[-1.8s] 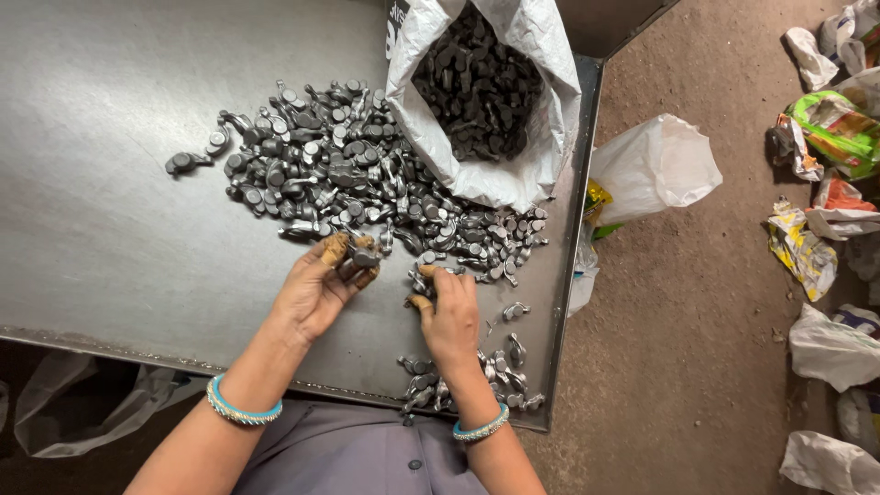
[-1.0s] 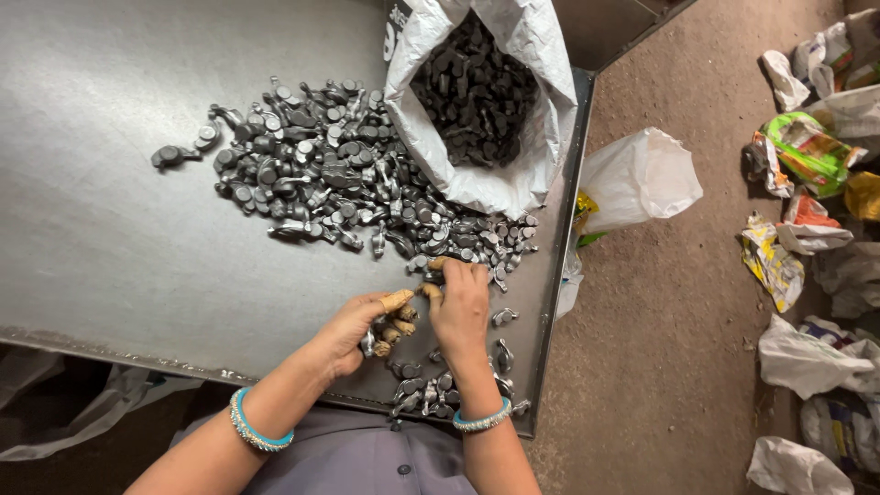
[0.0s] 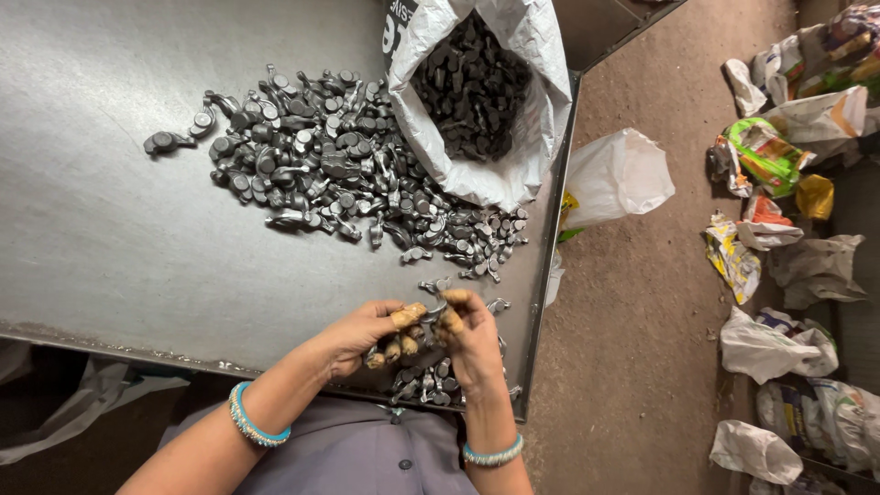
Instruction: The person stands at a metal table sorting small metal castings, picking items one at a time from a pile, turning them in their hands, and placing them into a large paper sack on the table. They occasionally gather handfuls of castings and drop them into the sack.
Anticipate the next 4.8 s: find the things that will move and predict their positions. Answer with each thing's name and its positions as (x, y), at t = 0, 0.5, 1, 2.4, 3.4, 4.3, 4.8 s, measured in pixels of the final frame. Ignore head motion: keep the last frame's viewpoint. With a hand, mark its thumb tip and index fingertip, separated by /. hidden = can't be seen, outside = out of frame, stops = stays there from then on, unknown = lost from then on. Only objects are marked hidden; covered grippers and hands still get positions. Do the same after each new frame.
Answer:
handful of metal castings: (384, 345) (370, 326) (366, 328) (371, 263) (345, 270) (371, 317) (355, 308)
small metal casting: (435, 286) (437, 287) (452, 300) hidden hidden hidden hidden
small metal casting: hidden hidden hidden (425, 297) (435, 340) hidden hidden
small metal casting: hidden hidden hidden (402, 253) (414, 278) (427, 301) hidden
left hand: (415, 311)/(420, 324) (390, 285)/(396, 310) (387, 289)/(394, 311) (387, 280)/(392, 243) (378, 277)/(365, 236) (391, 277)/(403, 285) (365, 277)/(379, 277)
right hand: (445, 310)/(445, 293) (437, 297)/(446, 272) (459, 304)/(449, 290) (434, 300)/(434, 286) (414, 347)/(423, 335) (443, 299)/(433, 290) (397, 230)/(407, 192)

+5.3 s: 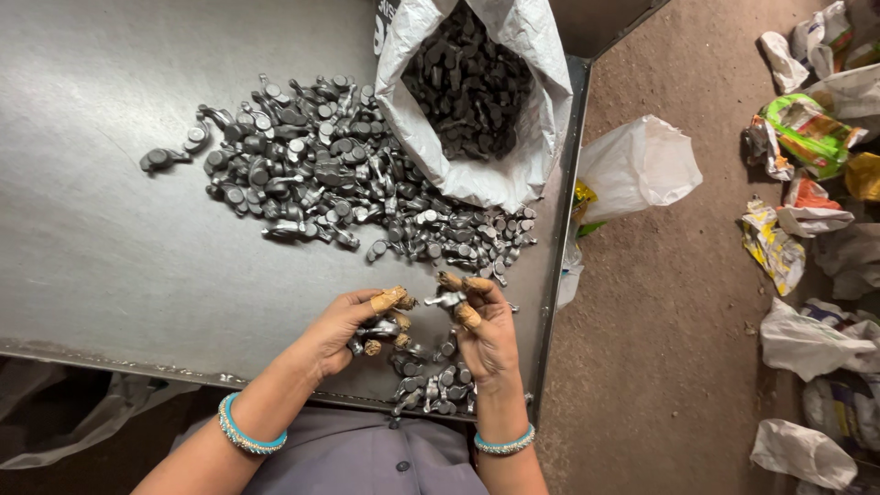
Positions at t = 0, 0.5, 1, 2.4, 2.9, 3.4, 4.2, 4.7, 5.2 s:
handful of metal castings: (377, 331) (385, 340) (422, 218) hidden hidden hidden hidden hidden hidden
handful of metal castings: hidden hidden hidden hidden hidden hidden (325, 288) (374, 322) (374, 265)
small metal casting: (447, 298) (440, 318) hidden hidden hidden hidden hidden hidden hidden
small metal casting: hidden hidden hidden (420, 261) (437, 302) (430, 309) hidden hidden hidden
small metal casting: hidden hidden hidden hidden hidden hidden (397, 285) (421, 303) hidden
left hand: (390, 296)/(404, 301) (400, 303)/(415, 310) (417, 144)/(447, 158) (381, 262)/(379, 224) (393, 297)/(400, 263) (395, 294)/(403, 292) (350, 271)/(358, 277) (398, 299)/(406, 303) (398, 269)/(394, 230)
right hand: (464, 306)/(470, 280) (452, 318)/(450, 294) (431, 268)/(448, 240) (405, 271)/(422, 248) (441, 317)/(457, 282) (439, 319)/(443, 296) (393, 291)/(399, 265) (434, 312)/(434, 291) (421, 264)/(439, 238)

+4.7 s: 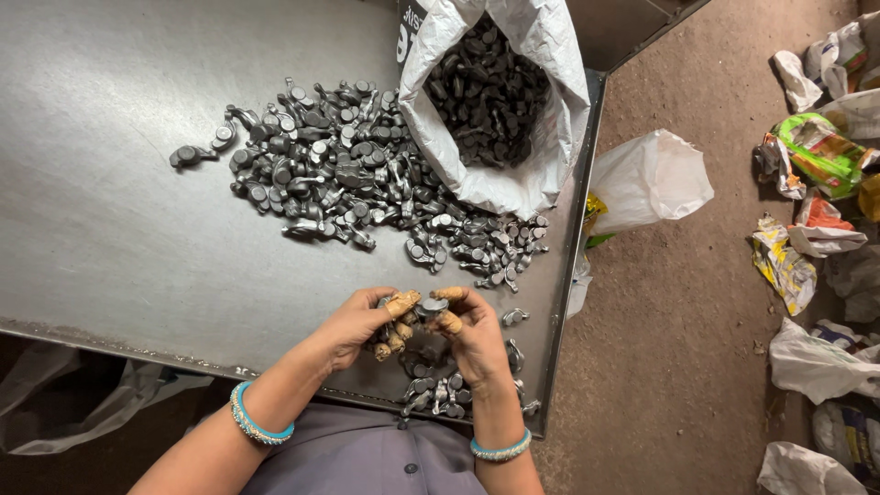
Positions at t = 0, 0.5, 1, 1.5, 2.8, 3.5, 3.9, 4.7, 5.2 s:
handful of metal castings: (384, 323) (386, 267) (394, 274) (373, 307) (362, 298) hidden hidden hidden hidden
small metal casting: hidden (444, 256) (453, 296) hidden hidden hidden hidden hidden hidden
small metal casting: hidden hidden hidden hidden hidden hidden hidden (407, 278) (447, 317)
left hand: (408, 301)/(415, 306) (409, 272)/(407, 234) (405, 283)/(411, 248) (384, 268)/(404, 281) (356, 256)/(389, 273) (485, 135)/(467, 109) (395, 281)/(401, 241) (382, 280)/(389, 259) (407, 298)/(410, 293)
right hand: (443, 316)/(444, 295) (431, 268)/(450, 242) (463, 307)/(465, 289) (411, 259)/(433, 235) (457, 286)/(449, 269) (476, 225)/(499, 198) (440, 281)/(442, 254) (407, 297)/(428, 280) (443, 330)/(450, 305)

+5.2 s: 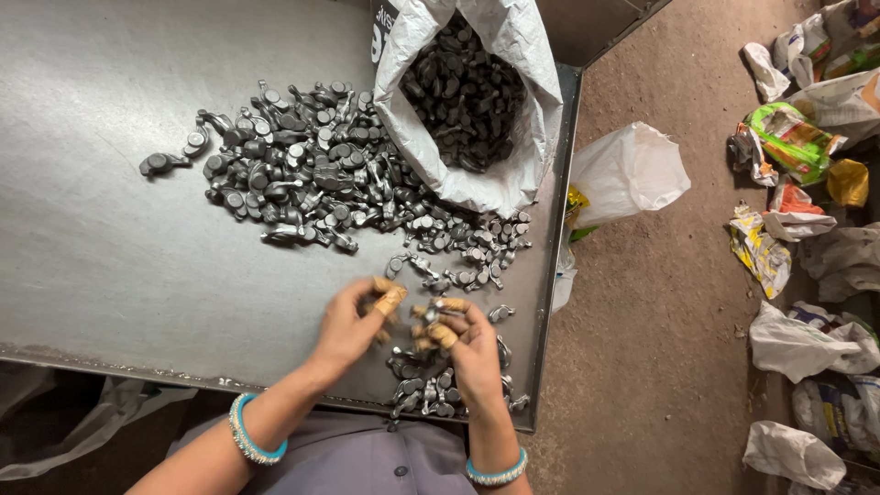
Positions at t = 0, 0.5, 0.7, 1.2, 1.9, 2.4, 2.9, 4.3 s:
handful of metal castings: hidden (356, 313) (358, 316) (398, 319) (373, 320) (372, 321) (361, 325) (353, 320)
small metal casting: hidden hidden hidden hidden hidden (431, 272) (416, 296) hidden
left hand: (393, 299)/(397, 294) (357, 277)/(374, 295) (367, 283)/(380, 300) (394, 277)/(422, 302) (391, 299)/(403, 294) (389, 286)/(404, 291) (378, 283)/(396, 292) (373, 293)/(390, 281)
right hand: (432, 329)/(437, 304) (430, 290)/(445, 264) (434, 292)/(453, 272) (445, 306)/(445, 289) (467, 304)/(465, 293) (424, 284)/(438, 261) (438, 290)/(440, 282) (453, 314)/(439, 295)

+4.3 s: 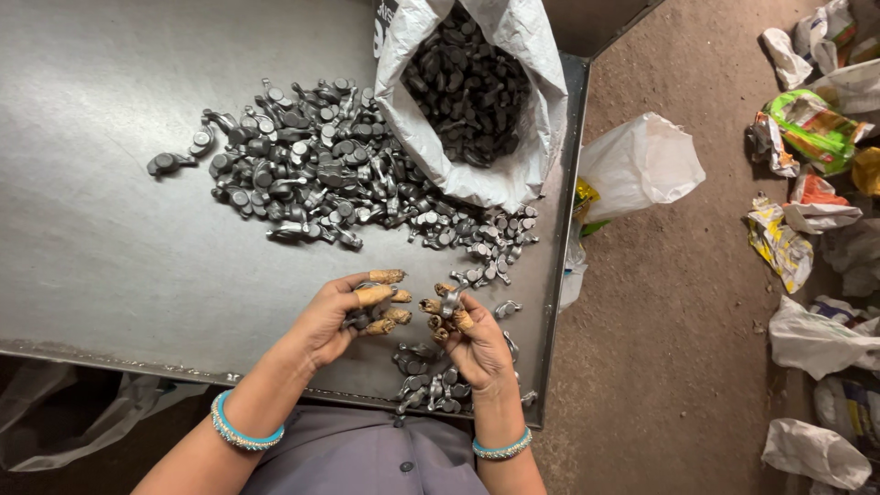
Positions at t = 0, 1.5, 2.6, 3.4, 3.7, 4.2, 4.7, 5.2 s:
handful of metal castings: (360, 316) (383, 296) (384, 308) (390, 317) (390, 340) (371, 323) (460, 137) hidden
small metal casting: hidden (440, 326) (419, 318) (424, 323) (432, 359) hidden hidden hidden
left hand: (380, 289)/(396, 277) (403, 318)/(405, 270) (410, 330)/(405, 297) (413, 334)/(412, 306) (415, 362)/(407, 347) (401, 325)/(397, 324) (500, 151)/(467, 89) (307, 260)/(283, 192)
right hand: (460, 310)/(446, 291) (434, 334)/(446, 309) (436, 324)/(441, 311) (445, 325)/(448, 314) (453, 348)/(453, 327) (461, 341)/(454, 298) (492, 220)/(502, 187) (408, 243)/(419, 217)

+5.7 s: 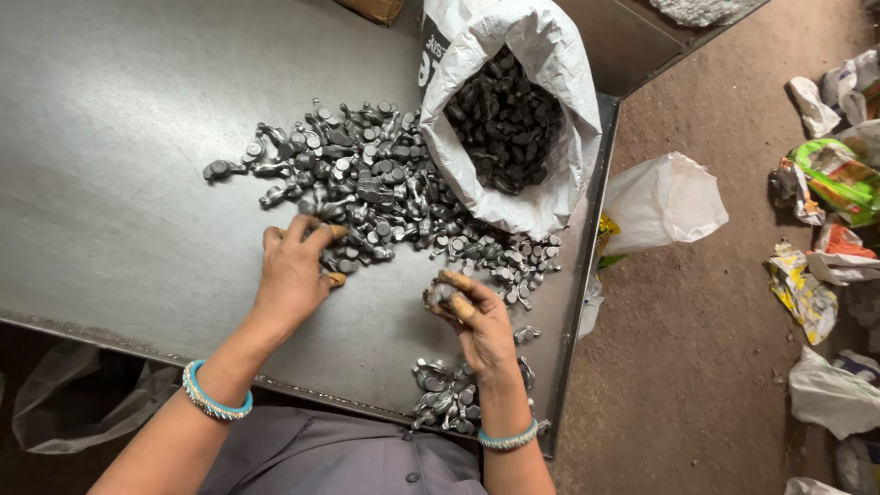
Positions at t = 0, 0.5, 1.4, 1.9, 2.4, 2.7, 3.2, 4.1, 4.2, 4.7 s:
cluster of metal castings: (337, 250) (401, 285) (412, 269) stops
small metal casting: (440, 294) (455, 320) (450, 335) hidden hidden hidden hidden hidden hidden hidden
small metal casting: hidden hidden hidden (425, 308) (424, 324) (428, 322) (505, 320) hidden hidden hidden
small metal casting: hidden hidden hidden hidden hidden hidden hidden (443, 311) (448, 321) (454, 325)
left hand: (330, 279)/(342, 233) (403, 318)/(407, 279) (423, 324)/(427, 322) (392, 311)/(392, 300) (395, 316)/(397, 286) (396, 311)/(397, 287) (409, 315)/(406, 290) (406, 311)/(411, 311) (413, 324)/(414, 315) (434, 333)/(437, 325)
right hand: (454, 296)/(450, 274) (468, 324)/(464, 304) (461, 334)/(455, 322) (424, 328)/(437, 295) (420, 348)/(434, 331) (423, 345)/(439, 337) (512, 340)/(503, 316) (437, 312)/(447, 300) (449, 307)/(455, 295) (473, 321)/(474, 312)

